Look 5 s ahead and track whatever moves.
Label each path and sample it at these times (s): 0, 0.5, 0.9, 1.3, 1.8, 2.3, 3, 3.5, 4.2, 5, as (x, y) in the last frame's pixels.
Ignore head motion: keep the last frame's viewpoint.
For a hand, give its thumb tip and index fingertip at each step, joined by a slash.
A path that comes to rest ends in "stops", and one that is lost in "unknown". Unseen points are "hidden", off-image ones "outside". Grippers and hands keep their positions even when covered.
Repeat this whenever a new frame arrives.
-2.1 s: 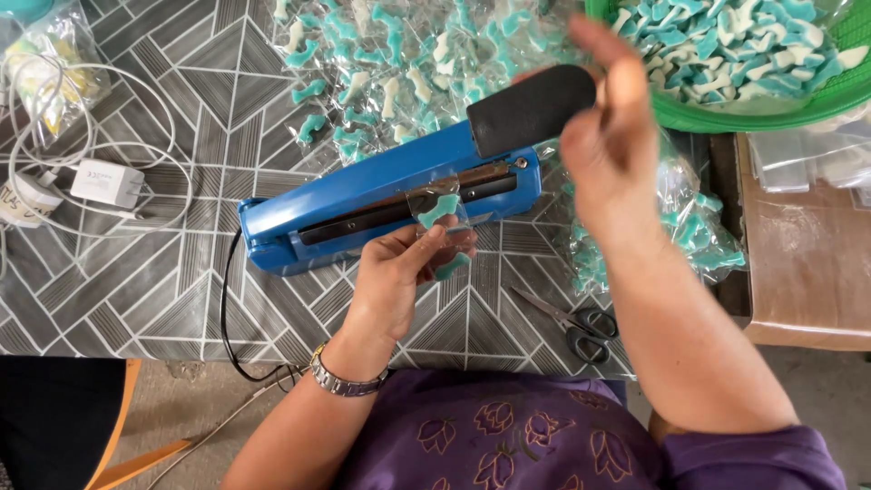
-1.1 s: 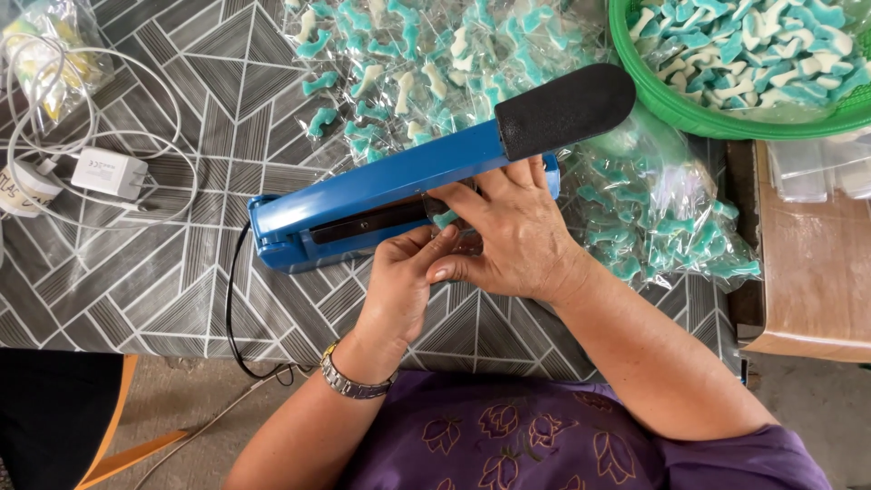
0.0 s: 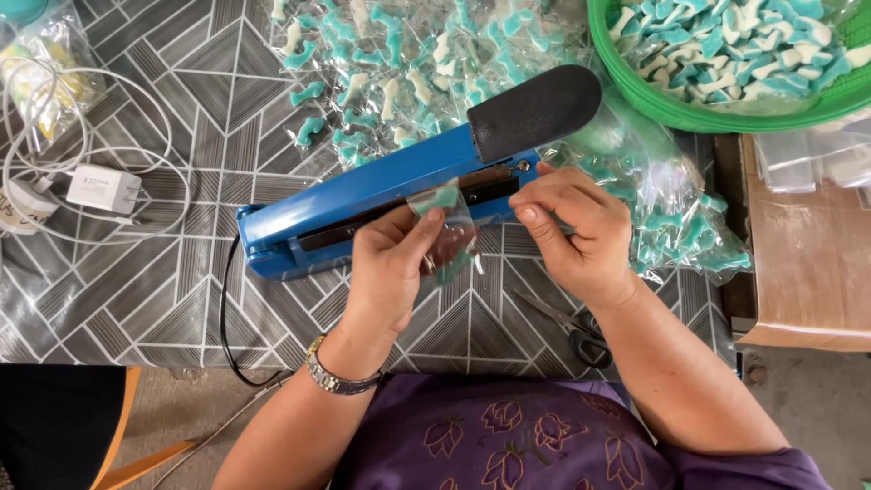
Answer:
clear plastic sleeve with several teal gummies: (444, 231) (443, 245) stops
left hand: (438, 205)/(440, 233) (444, 241)/(446, 257) (442, 243)/(451, 256) (444, 247)/(441, 272) (444, 247)/(446, 260) (454, 252)/(439, 267) (453, 254)/(437, 259) (455, 256)/(439, 256) (453, 250)/(452, 242) (453, 256)/(447, 224)
right hand: (519, 205)/(513, 202) (563, 170)/(574, 146) (435, 68)/(464, 24) (444, 82)/(469, 63) (451, 90)/(467, 69) (450, 94)/(467, 100) (450, 94)/(475, 114) (449, 93)/(477, 113) (486, 65)/(497, 69) (426, 272)/(430, 189)

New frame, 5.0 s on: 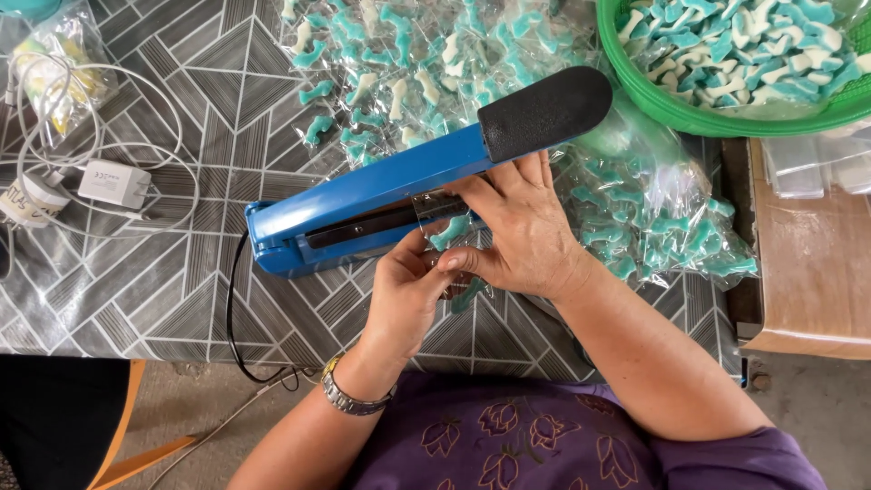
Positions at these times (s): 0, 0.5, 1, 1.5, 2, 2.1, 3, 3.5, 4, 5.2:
clear plastic sleeve with several teal gummies: (453, 249) (450, 251) (453, 240) (457, 233) (480, 260) (481, 256) (477, 266) (469, 272) stops
teal and white dolphin gummy: hidden hidden hidden hidden hidden hidden hidden hidden (640, 184) (490, 233)
left hand: (459, 256)/(453, 225) (459, 252)/(455, 223) (452, 224)/(451, 197) (457, 230)/(438, 189) (489, 296)/(463, 218) (502, 305)/(477, 231) (482, 243)/(484, 235) (475, 249)/(479, 238) (490, 256)/(493, 239) (487, 258)/(488, 228)
right hand: (433, 271)/(438, 190) (418, 276)/(420, 202) (530, 195)/(520, 192) (531, 200)/(524, 200) (491, 269)/(497, 254) (486, 275)/(489, 268) (729, 40)/(748, 50) (714, 54)/(727, 32) (650, 177)/(658, 147) (495, 230)/(504, 218)

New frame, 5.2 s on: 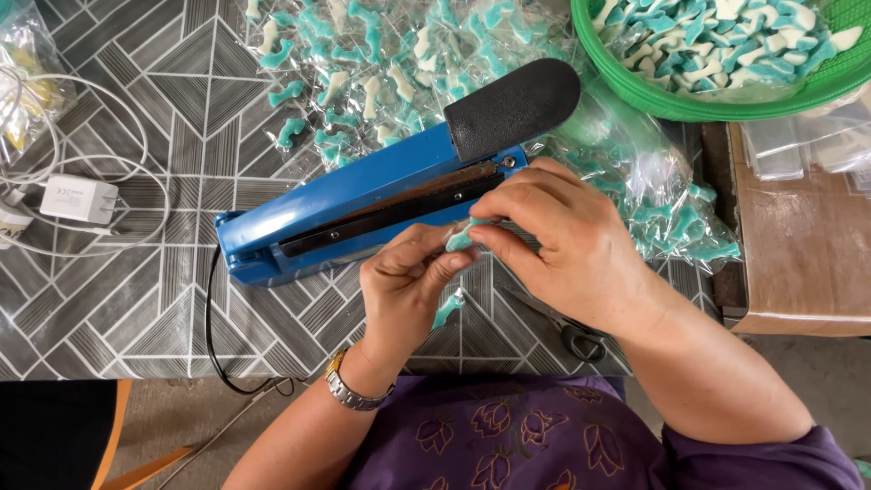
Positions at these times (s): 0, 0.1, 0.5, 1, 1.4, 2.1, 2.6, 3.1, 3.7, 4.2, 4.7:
clear plastic sleeve with several teal gummies: (450, 279) (450, 279) (453, 280) (451, 280) (447, 282) (450, 276) (454, 285) (451, 278) (428, 263) (420, 265) (434, 270)
teal and white dolphin gummy: (467, 237) (456, 245) (459, 249) (458, 257) (452, 263) (445, 263) (445, 264) (446, 265) (420, 241) stops
left hand: (466, 262)/(466, 230) (460, 253)/(465, 226) (455, 249)/(452, 236) (453, 251)/(446, 237) (442, 253)/(406, 214) (410, 245)/(382, 215) (444, 255)/(441, 256) (418, 258)/(406, 227) (387, 223)/(399, 225) (388, 218)/(392, 235) (428, 262)/(419, 243)
right hand: (472, 233)/(480, 220) (461, 240)/(473, 227) (479, 255)/(489, 209) (464, 254)/(475, 252) (470, 246)/(493, 228) (466, 227)/(491, 199) (449, 255)/(476, 195) (457, 235)/(479, 196) (437, 203)/(443, 193) (423, 197)/(418, 194) (426, 201)/(422, 193)

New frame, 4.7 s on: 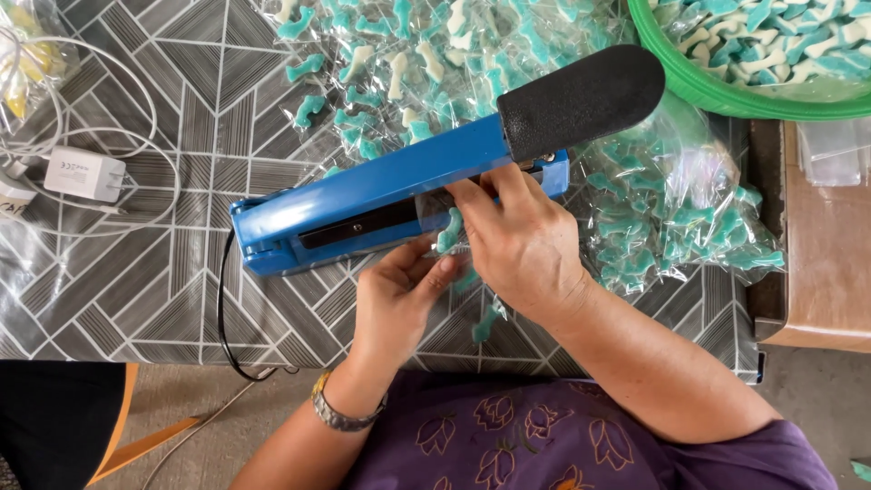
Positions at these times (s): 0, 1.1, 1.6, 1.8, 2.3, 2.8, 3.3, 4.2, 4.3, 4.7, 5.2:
left hand: (456, 261)/(445, 238) (433, 250)/(447, 255) (436, 248)/(450, 248) (430, 245)/(446, 246) (430, 246)/(444, 247) (462, 281)/(406, 286) (464, 281)/(469, 253) (460, 265)/(476, 246) (461, 263)/(475, 245) (452, 257)/(467, 246) (453, 249)/(463, 245)
right hand: (459, 196)/(455, 187) (439, 216)/(411, 188) (580, 117)/(583, 70) unknown

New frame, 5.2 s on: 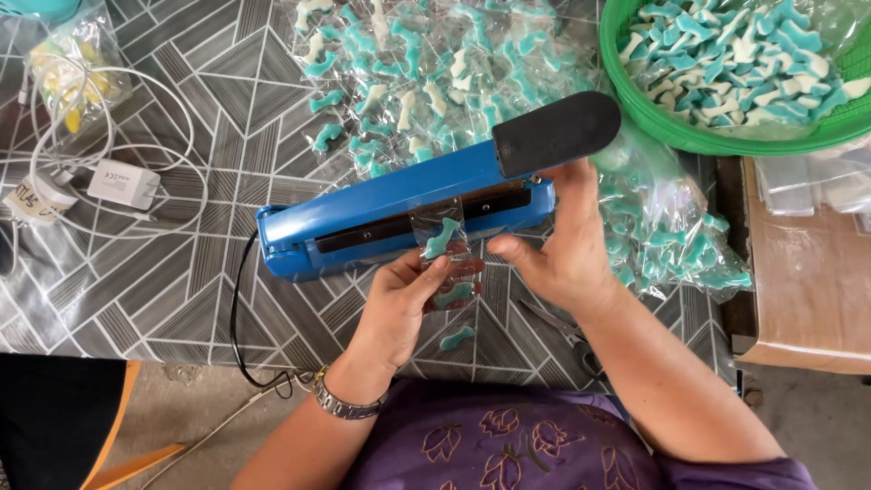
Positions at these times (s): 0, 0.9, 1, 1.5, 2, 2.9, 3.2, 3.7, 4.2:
clear plastic sleeve with several teal gummies: (448, 276) (442, 279) (442, 279) (445, 279) (444, 279) (827, 206) (731, 41) hidden hidden
left hand: (451, 255)/(459, 254) (441, 259)/(450, 268) (444, 256)/(453, 267) (443, 260)/(452, 265) (442, 256)/(451, 262) (519, 336)/(531, 312) (501, 322)/(513, 306) (490, 310)/(503, 299) (499, 311)/(512, 298)
right hand: (489, 244)/(556, 142) (410, 292)/(417, 210) (406, 297)/(408, 210) (453, 198)/(453, 168) (444, 220)/(439, 213) outside outside (666, 169)/(666, 175) (638, 249)/(666, 223)

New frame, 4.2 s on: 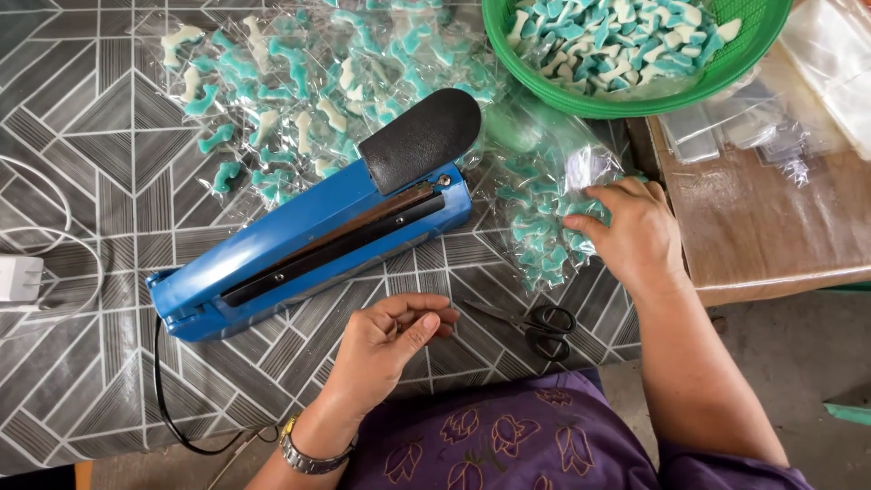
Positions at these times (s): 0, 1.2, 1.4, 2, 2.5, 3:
clear plastic sleeve with one teal gummy: (593, 191) (405, 245) (370, 247) stops
left hand: (433, 321)/(447, 303) (412, 280)/(416, 272) (372, 265)/(379, 253) (362, 267)/(385, 260) stops
right hand: (567, 223)/(589, 192) (415, 258)/(413, 243) (387, 249)/(379, 224) (397, 299)/(390, 264) (353, 105)/(374, 45) (372, 119)/(381, 61)

